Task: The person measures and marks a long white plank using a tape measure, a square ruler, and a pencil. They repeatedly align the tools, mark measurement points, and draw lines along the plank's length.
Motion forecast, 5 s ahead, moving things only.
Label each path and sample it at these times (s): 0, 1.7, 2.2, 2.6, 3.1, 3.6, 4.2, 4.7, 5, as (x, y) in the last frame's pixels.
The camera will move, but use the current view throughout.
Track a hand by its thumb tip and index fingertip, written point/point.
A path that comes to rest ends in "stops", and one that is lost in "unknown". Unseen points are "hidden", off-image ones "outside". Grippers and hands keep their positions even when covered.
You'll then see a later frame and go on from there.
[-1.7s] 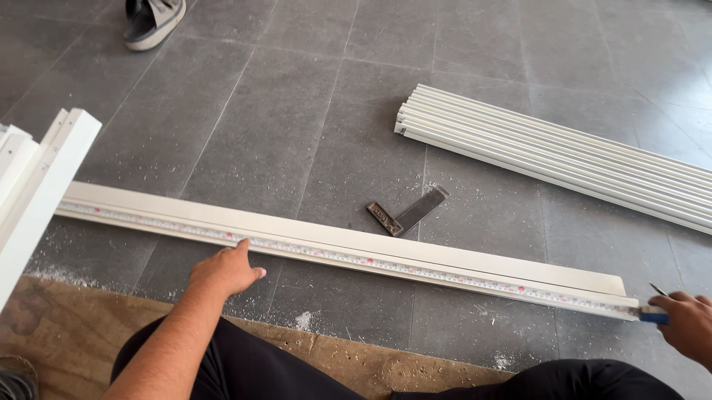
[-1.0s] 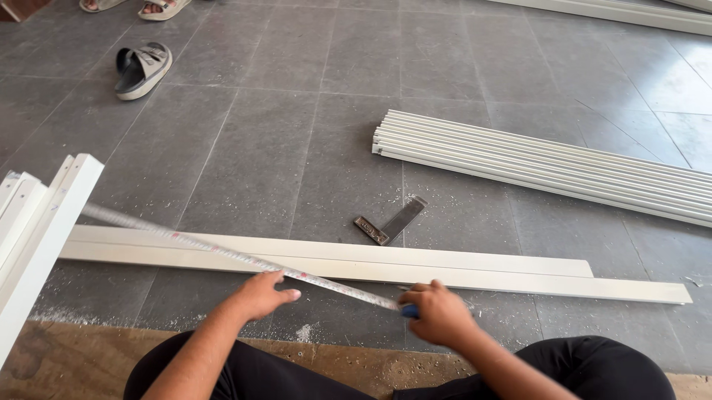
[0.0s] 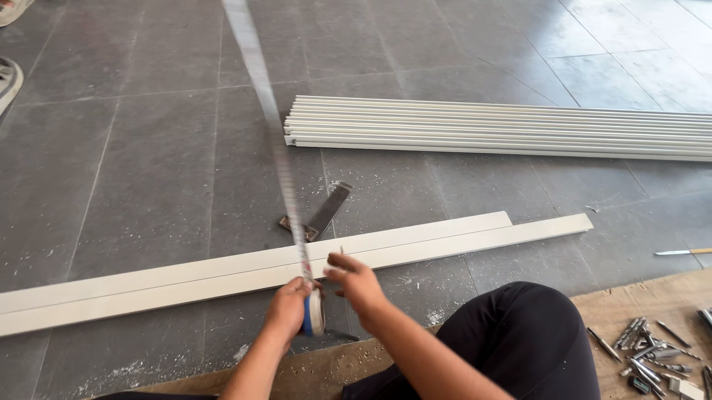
blue tape measure: (314, 312) (379, 246) (375, 252) (328, 264) (240, 276) (231, 273) stops
thin dark pencil: (343, 252) hidden (505, 210) (488, 203) (472, 205) (458, 208) (443, 211) stops
right hand: (329, 273)/(329, 259) (471, 210)/(483, 215) (462, 209)/(497, 203) (449, 211)/(477, 199) (442, 216)/(460, 203) (433, 222)/(446, 209) (417, 235)/(432, 214) stops

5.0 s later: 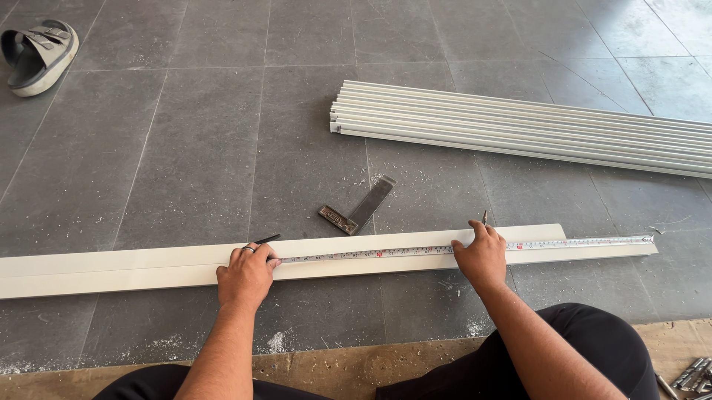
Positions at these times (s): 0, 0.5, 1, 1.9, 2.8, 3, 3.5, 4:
blue tape measure: (265, 261) (266, 260) (266, 261) (280, 281) (329, 315) (313, 313) (294, 323) (275, 332)
thin dark pencil: (485, 218) (485, 218) (485, 220) (450, 245) (368, 293) (381, 279) (403, 261) (404, 242)
long white plank: (358, 263) (358, 263) (358, 263) (358, 263) (358, 263) (358, 263) (358, 263) (341, 265)
left hand: (278, 262)/(272, 262) (278, 263)/(272, 262) (278, 263)/(273, 262) (294, 286)/(288, 286) (348, 334)/(330, 322) (333, 332)/(317, 316) (291, 310)/(284, 298) (289, 301)/(264, 265)
right hand: (455, 244)/(473, 222) (454, 245)/(473, 222) (455, 246)/(474, 224) (449, 262)/(444, 262) (367, 322)/(368, 313) (374, 307)/(374, 294) (395, 294)/(395, 274) (385, 277)/(396, 243)

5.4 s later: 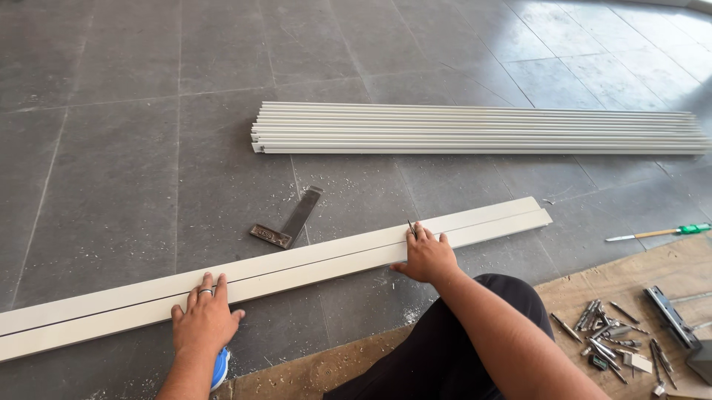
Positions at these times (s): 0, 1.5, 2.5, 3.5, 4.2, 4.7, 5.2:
thin dark pencil: (412, 227) (424, 226) (413, 232) (416, 229) (375, 229) (434, 216) (414, 216)
long white plank: (258, 287) (259, 284) (261, 285) (257, 283) (258, 288) (299, 285) (297, 280)
long white plank: (245, 269) (249, 265) (251, 266) (252, 264) (256, 269) (297, 266) (295, 261)
left hand: (239, 313)/(217, 275) (244, 299)/(229, 269) (227, 301)/(203, 274) (233, 300)/(211, 275) (225, 307)/(207, 277) (270, 307)/(266, 268) (243, 309)/(243, 272)
right hand: (391, 268)/(410, 228) (418, 251)/(423, 225) (406, 263)/(409, 232) (409, 257)/(413, 229) (388, 271)/(373, 231) (446, 266)/(429, 224) (432, 261)/(414, 223)

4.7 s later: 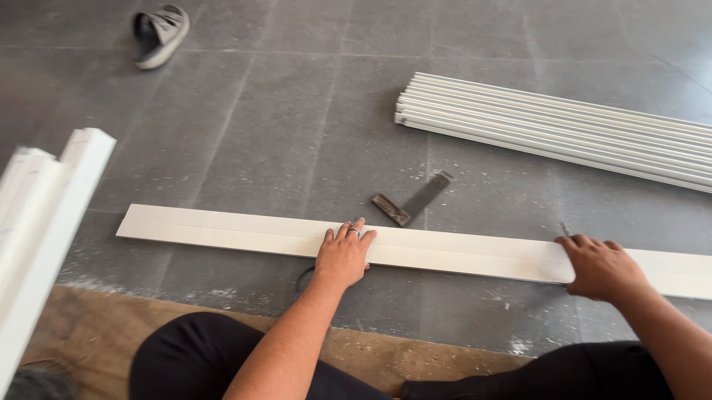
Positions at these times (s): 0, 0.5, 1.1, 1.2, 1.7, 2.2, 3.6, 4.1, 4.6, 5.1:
dark metal try square: (412, 204) (412, 204) (412, 204) (412, 204) (412, 204) (406, 199) (395, 233) stops
thin dark pencil: (565, 230) (539, 224) (524, 221) (523, 220) (506, 211) (485, 207) (446, 223) (447, 223) (446, 223) (451, 216)
left hand: (365, 267)/(370, 230) (341, 260)/(349, 228) (323, 256)/(330, 223) (323, 255)/(330, 223) (345, 251)/(339, 217) (374, 203)/(381, 198) (382, 276)/(395, 243) stops
right hand: (563, 290)/(555, 237) (547, 279)/(536, 231) (528, 277)/(519, 228) (527, 278)/(519, 228) (487, 263)/(497, 214) (460, 238)/(472, 206) (435, 267)/(441, 223) (435, 267)/(441, 223) (436, 266)/(441, 223) (432, 250)/(440, 219)

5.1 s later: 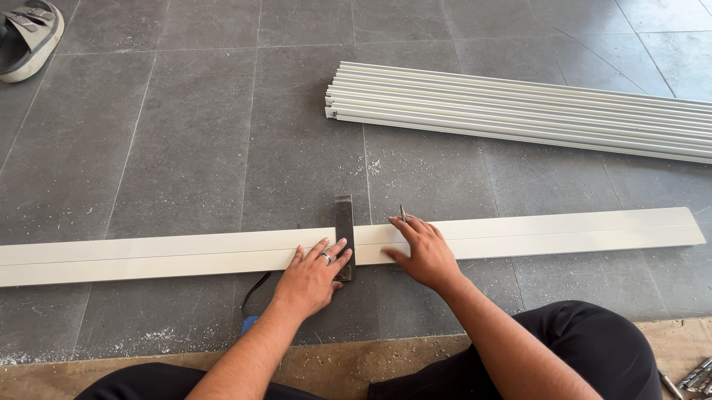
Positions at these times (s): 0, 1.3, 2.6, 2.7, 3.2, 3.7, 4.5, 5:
blue tape measure: (250, 326) (250, 326) (250, 326) (250, 326) (250, 326) (250, 326) (299, 321) (329, 319)
dark metal try square: (344, 243) (341, 241) (343, 245) (342, 245) (343, 243) (356, 262) (374, 317) (374, 317)
thin dark pencil: (403, 213) (365, 277) (361, 223) (373, 219) (386, 228) (393, 223) (387, 256) (322, 287)
left hand: (339, 286)/(347, 252) (336, 287)/(347, 253) (338, 290)/(348, 255) (337, 290)/(348, 255) (336, 288)/(348, 253) (334, 298)/(348, 282) (274, 327)/(259, 300) (318, 294)/(324, 294)
right hand: (387, 251)/(392, 217) (366, 277)/(364, 276) (365, 226)/(361, 221) (372, 223)/(368, 216) (389, 227)/(382, 226) (401, 225)/(392, 217) (379, 258)/(371, 248) (308, 348)/(318, 285)

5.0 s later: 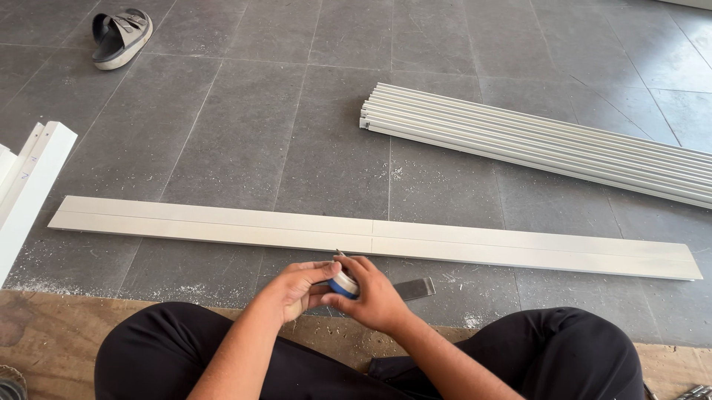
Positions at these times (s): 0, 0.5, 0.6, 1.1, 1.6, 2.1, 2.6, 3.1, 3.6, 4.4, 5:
blue tape measure: (344, 284) (416, 264) (444, 255) (431, 247) (474, 240) (462, 247) (458, 244) (460, 243) (441, 247) (406, 242) (460, 242)
thin dark pencil: (342, 256) (407, 242) (435, 234) (421, 231) (465, 230) (452, 239) (450, 236) (455, 233) (435, 230) (355, 215) (410, 222)
left hand: (336, 264)/(340, 269) (312, 246)/(312, 251) (296, 237)/(296, 244) (286, 231)/(287, 239) (271, 228)/(276, 238) (353, 252)/(342, 255) (374, 272)/(368, 245) (376, 272)/(366, 242) (387, 278)/(379, 246) (381, 282)/(375, 248) (357, 248)/(353, 244)
right hand: (325, 304)/(338, 255) (426, 273)/(404, 252) (453, 264)/(430, 246) (425, 253)/(421, 243) (461, 249)/(463, 242) (454, 256)/(454, 248) (450, 252)/(451, 246) (456, 250)/(457, 244) (432, 256)/(434, 237) (349, 222)/(351, 202) (422, 213)/(409, 218)

